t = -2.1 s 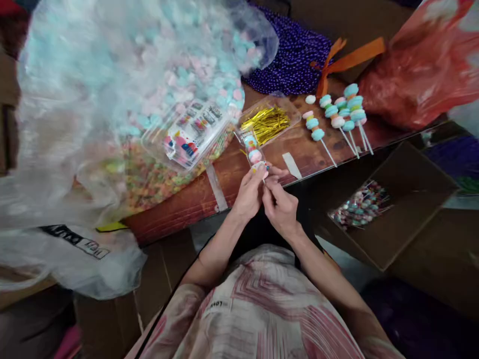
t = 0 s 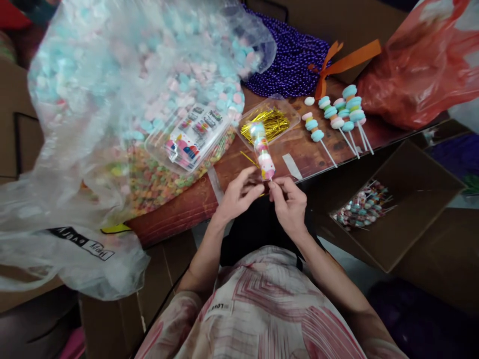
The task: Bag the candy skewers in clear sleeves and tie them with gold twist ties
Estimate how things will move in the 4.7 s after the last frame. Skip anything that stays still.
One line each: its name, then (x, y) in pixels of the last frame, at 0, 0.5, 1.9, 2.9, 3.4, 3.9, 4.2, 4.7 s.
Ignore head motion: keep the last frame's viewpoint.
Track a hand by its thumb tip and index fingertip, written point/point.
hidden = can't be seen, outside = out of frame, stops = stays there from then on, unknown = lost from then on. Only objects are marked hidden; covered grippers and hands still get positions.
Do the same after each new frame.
candy skewer in clear sleeve: (263, 154) (250, 158) (223, 144) (246, 142) (262, 153) (272, 157) (266, 151) (293, 188)
gold twist tie: hidden hidden hidden (236, 163) (253, 176) (262, 178) (261, 173) (312, 189)
left hand: (263, 184)/(262, 176) (264, 168)/(267, 172) (226, 162)/(230, 166) (245, 166)/(237, 170) (258, 168)/(252, 175) (265, 176)/(261, 176) (268, 172)/(260, 176) (295, 167)/(303, 181)
right hand: (270, 183)/(269, 191) (264, 189)/(263, 198) (253, 137)/(252, 141) (241, 165)/(249, 171) (258, 171)/(264, 179) (263, 177)/(264, 178) (271, 179)/(258, 180) (311, 181)/(307, 190)

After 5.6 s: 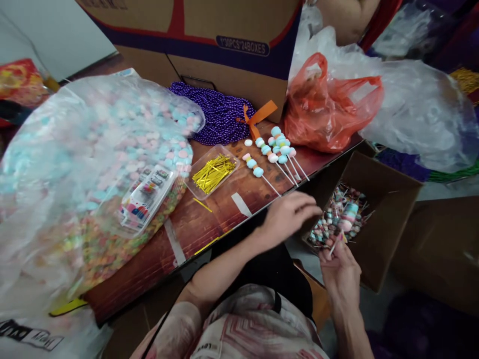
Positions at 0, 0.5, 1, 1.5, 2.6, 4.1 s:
pastel candy skewer: (254, 168) (254, 168) (272, 185) (260, 199) (251, 197) (232, 206)
pale pink marshmallow: (249, 143) (251, 142) (254, 170) (249, 187) (247, 186) (216, 201)
left hand: (316, 206)/(319, 213) (248, 145)/(253, 144) (253, 171)/(258, 165) (244, 184)/(251, 181) (247, 186)/(252, 184) (157, 198)/(163, 195)
right hand: (335, 241)/(331, 242) (266, 185)/(267, 183) (286, 201)/(280, 205) (275, 213)/(269, 219) (264, 208)/(262, 218) (257, 198)/(267, 192)

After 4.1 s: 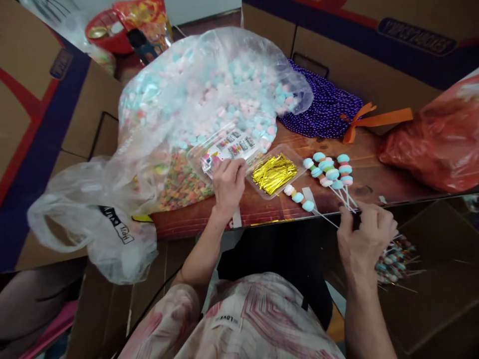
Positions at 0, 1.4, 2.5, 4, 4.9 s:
pastel candy skewer: (302, 201) (302, 201) (302, 201) (302, 201) (305, 218)
pale pink marshmallow: (289, 189) (289, 189) (289, 189) (289, 189) (290, 201)
clear printed sleeve: (225, 152) (224, 156) (284, 217) (284, 215) (259, 193)
left hand: (242, 165)/(246, 165) (220, 146)/(224, 153) (290, 200)/(291, 205) (281, 207)/(274, 209) (253, 181)/(247, 185)
right hand: (340, 206)/(348, 204) (282, 225)/(278, 224) (284, 220)/(277, 206) (320, 214)/(311, 225) (321, 231)/(314, 234)

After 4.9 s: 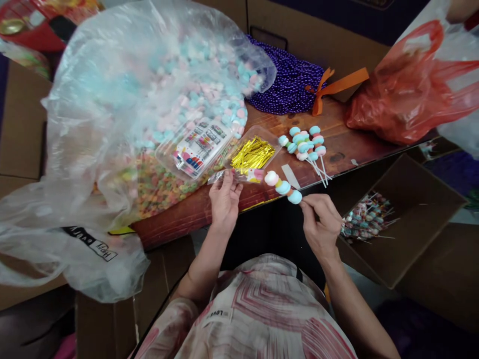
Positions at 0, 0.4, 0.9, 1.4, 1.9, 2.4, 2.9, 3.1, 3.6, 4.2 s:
pastel candy skewer: (287, 191) (285, 193) (278, 198) (272, 195) (264, 188) (257, 177) (238, 178) (222, 179) (210, 168) (221, 161)
pale pink marshmallow: (272, 178) (271, 180) (262, 188) (258, 185) (251, 176) (246, 161) (227, 167) (213, 169) (211, 156) (224, 146)
clear printed sleeve: (239, 177) (241, 176) (244, 179) (245, 179) (251, 177) (255, 175) (234, 175) (218, 176) (210, 165) (221, 158)
left hand: (231, 166)/(227, 172) (237, 165)/(233, 172) (236, 164)/(235, 171) (241, 166)/(242, 177) (261, 179)/(260, 180) (266, 181)/(267, 181) (252, 189)/(258, 186) (231, 188)/(236, 184) (218, 179)/(218, 188) (224, 174)/(219, 178)
right hand: (304, 201)/(298, 205) (301, 203)/(294, 206) (293, 204)/(290, 211) (286, 204)/(283, 209) (276, 198)/(274, 206) (274, 205)/(274, 216) (255, 194)/(257, 208) (239, 195)/(244, 212) (256, 158)/(252, 161) (255, 149)/(251, 150)

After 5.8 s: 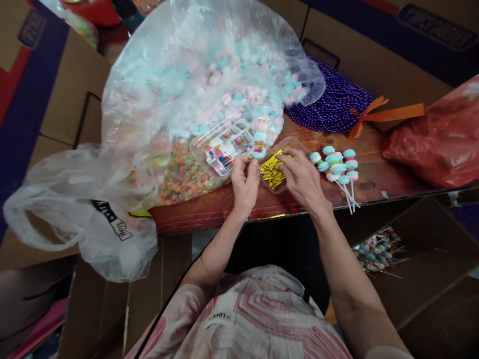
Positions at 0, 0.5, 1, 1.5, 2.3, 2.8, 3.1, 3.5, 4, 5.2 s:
pastel candy skewer: (260, 142) (284, 160) (315, 185) (322, 191) (362, 255) (368, 254) (355, 255) hidden hidden hidden
pale pink marshmallow: (263, 126) (290, 147) (330, 172) (332, 177) (358, 218) (371, 237) hidden hidden hidden hidden
clear printed sleeve: (260, 138) (285, 157) (318, 181) (323, 189) (362, 255) (368, 252) (353, 255) hidden hidden hidden
clear printed sleeve: hidden hidden hidden hidden hidden hidden (233, 147) (233, 144) (322, 171) (276, 186)
clear printed sleeve: hidden hidden hidden hidden hidden hidden hidden hidden (321, 167) (282, 162)
gold twist tie: (279, 154) (278, 180) (300, 205) (315, 216) (346, 255) (361, 275) hidden hidden hidden hidden
left hand: (259, 157)/(253, 167) (282, 176)/(270, 182) (308, 200)/(293, 199) (323, 213)/(306, 211) (369, 255)/(351, 274) unknown
right hand: (280, 166)/(271, 164) (281, 182)/(282, 188) (300, 200)/(296, 198) (318, 217)/(309, 215) (370, 263)/(360, 264) (362, 276)/(360, 274) (356, 253)/(359, 253) (318, 231)/(320, 228) (294, 197)/(292, 193) (298, 176)/(299, 167)

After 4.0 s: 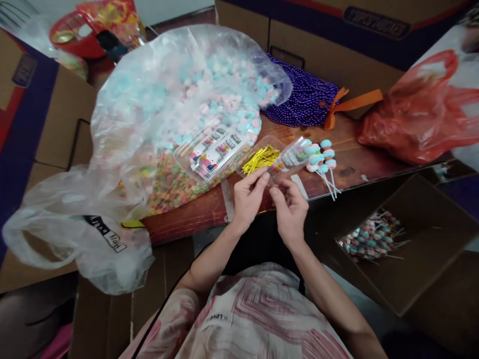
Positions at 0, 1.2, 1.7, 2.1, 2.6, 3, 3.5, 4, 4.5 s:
pastel candy skewer: (312, 151) (312, 151) (312, 151) (312, 151) (313, 153) (322, 158) (271, 172) (260, 182) (263, 177)
clear printed sleeve: (287, 160) (252, 180) (271, 189) (270, 190) (259, 174) (261, 172) (264, 178) (266, 181) (269, 185)
clear printed sleeve: (289, 157) (257, 158) (274, 159) stops
left hand: (270, 172)/(269, 168) (257, 174)/(250, 176) (277, 183)/(269, 181) (269, 182)/(262, 182) (251, 162)/(251, 170) (254, 161)/(253, 169) (271, 176)/(267, 177) unknown
right hand: (272, 189)/(272, 186) (276, 169)/(277, 161) (283, 189)/(288, 207) (287, 189)/(296, 210) (320, 166)/(319, 170) (330, 183)/(326, 191) (291, 192)/(289, 201) (284, 198)/(281, 205) (288, 194)/(285, 203)

